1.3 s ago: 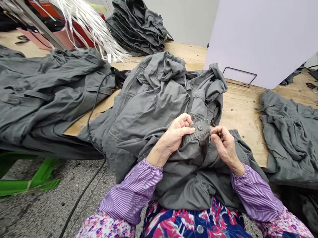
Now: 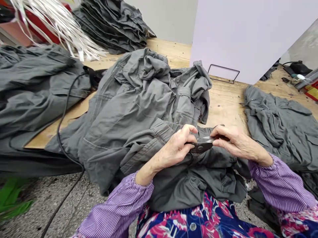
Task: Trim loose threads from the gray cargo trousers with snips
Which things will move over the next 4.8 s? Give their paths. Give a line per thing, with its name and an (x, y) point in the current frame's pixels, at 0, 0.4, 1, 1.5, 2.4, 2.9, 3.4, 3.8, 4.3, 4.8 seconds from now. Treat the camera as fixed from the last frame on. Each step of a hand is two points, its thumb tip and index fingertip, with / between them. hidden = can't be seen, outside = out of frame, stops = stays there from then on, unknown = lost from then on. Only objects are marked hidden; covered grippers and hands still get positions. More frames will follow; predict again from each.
gray cargo trousers: (194, 172) (195, 172) (195, 174) (193, 173) (189, 164) (188, 165) (190, 164) (188, 165) (189, 165) (195, 166)
small metal thread snips: (209, 139) (208, 146) (203, 144) (199, 140) (212, 137) (215, 136) (217, 135) (218, 135) (220, 136) (217, 131)
left hand: (191, 145)/(196, 144) (193, 146)/(199, 145) (192, 147)/(198, 134) (193, 146)/(193, 131) (162, 133)/(162, 130) (144, 135)/(149, 134) (152, 133)/(154, 131) (177, 123)/(177, 125) (172, 108)/(171, 115) (202, 134)/(206, 121)
right hand: (213, 142)/(213, 141) (209, 146)/(211, 147) (204, 143)/(207, 146) (202, 143)/(203, 141) (208, 138)/(213, 141) (209, 137)/(213, 139) (210, 135)/(213, 138) (211, 135)/(215, 138) (214, 133)/(216, 138) (210, 133)/(210, 130)

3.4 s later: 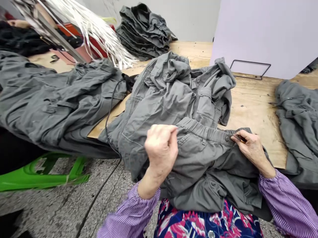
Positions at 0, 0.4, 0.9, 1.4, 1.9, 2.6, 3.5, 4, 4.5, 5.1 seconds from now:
gray cargo trousers: (209, 165) (207, 167) (209, 167) (216, 169) (217, 175) (221, 173) (205, 163) (205, 159) (210, 162) (216, 162)
small metal thread snips: (239, 138) (242, 138) (244, 139) (241, 134) (241, 143) (247, 164) (279, 146) (283, 152) (262, 158) (284, 159)
left hand: (174, 131)/(176, 130) (197, 123)/(196, 125) (193, 108)/(192, 115) (224, 136)/(228, 122) (221, 145)/(219, 148) (216, 161)/(220, 165) (175, 117)/(172, 116) (229, 123)/(226, 125) (246, 130)/(244, 129) (240, 144)/(242, 140)
right hand: (232, 138)/(235, 141) (234, 137)/(237, 141) (236, 136)/(239, 141) (232, 135)/(233, 132) (229, 149)/(232, 152) (244, 169)/(240, 165) (268, 145)/(268, 145) (274, 149)/(271, 154) (255, 156)/(257, 161) (278, 157)/(278, 163)

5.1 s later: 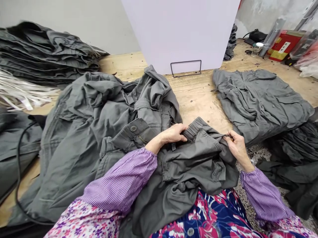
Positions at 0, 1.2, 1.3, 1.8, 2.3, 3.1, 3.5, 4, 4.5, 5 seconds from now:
small metal thread snips: (228, 136) (206, 126) (206, 127) (199, 127) (199, 129) (197, 130) (196, 129) (195, 130) (200, 130) (195, 130)
left hand: (190, 142)/(190, 137) (191, 139)/(193, 132) (190, 139)/(193, 131) (191, 139)/(193, 131) (189, 137)/(191, 128) (187, 132)/(186, 120) stops
right hand: (224, 136)/(226, 141) (199, 127)/(201, 128) (200, 130)/(201, 124) (200, 129)/(199, 129) (200, 131)/(199, 128) (198, 132)/(198, 130) (197, 132)/(198, 129) (196, 133)/(197, 132) (199, 133)/(199, 130) (196, 133)/(197, 131)

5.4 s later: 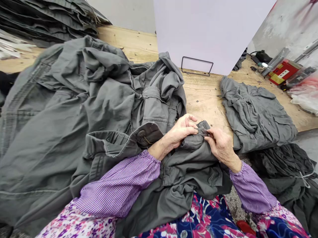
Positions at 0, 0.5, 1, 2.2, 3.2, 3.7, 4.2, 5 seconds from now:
small metal thread snips: (207, 134) (215, 132) (204, 144) (202, 132) (203, 140) (207, 138) (201, 142) (202, 140)
left hand: (200, 133)/(196, 121) (197, 134)/(192, 118) (195, 133)/(192, 119) (192, 131)/(190, 118) (193, 131)/(192, 124) (193, 132)/(192, 123) (193, 133)/(191, 123) (193, 130)/(189, 122)
right hand: (207, 137)/(207, 134) (206, 133)/(209, 126) (204, 139)/(199, 142) (204, 135)/(203, 134) (202, 144)/(201, 139) (200, 139)/(200, 134) (202, 138)/(199, 142) (201, 142)/(201, 139)

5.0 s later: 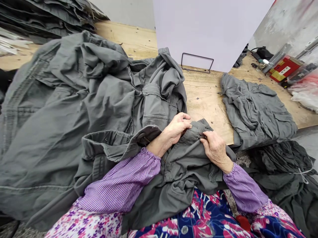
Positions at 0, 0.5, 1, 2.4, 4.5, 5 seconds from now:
gray cargo trousers: (179, 171) (178, 167) (175, 171) (161, 173) hidden (115, 96)
small metal thread snips: (203, 136) (205, 130) (214, 135) (207, 151) hidden hidden
left hand: (193, 127)/(190, 119) (198, 133)/(198, 120) (201, 141)/(201, 129) (206, 162)/(207, 163) unknown
right hand: (202, 139)/(201, 136) (207, 133)/(206, 132) (215, 135)/(212, 135) (211, 149)/(210, 150) unknown

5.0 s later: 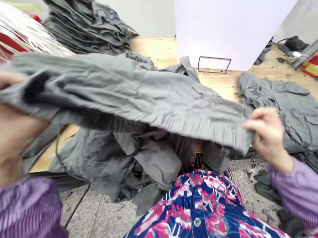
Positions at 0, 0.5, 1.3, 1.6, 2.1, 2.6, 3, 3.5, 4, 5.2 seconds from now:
gray cargo trousers: (149, 99) (165, 114) (164, 119) (165, 117) (162, 121) (161, 120) (162, 120) (162, 120) (164, 118) (161, 119)
small metal thread snips: hidden (227, 146) (202, 154) (210, 157) (203, 157) (201, 157) (201, 159) (217, 146) (223, 154) (204, 151)
right hand: (249, 123)/(238, 125) (228, 149)/(222, 146) (198, 153)/(199, 157) (206, 158)/(207, 161) (203, 160)/(202, 157) (204, 161)/(202, 158) (198, 170)/(197, 154) (209, 150)/(211, 151) (213, 148)/(213, 150) (206, 154)/(207, 149)

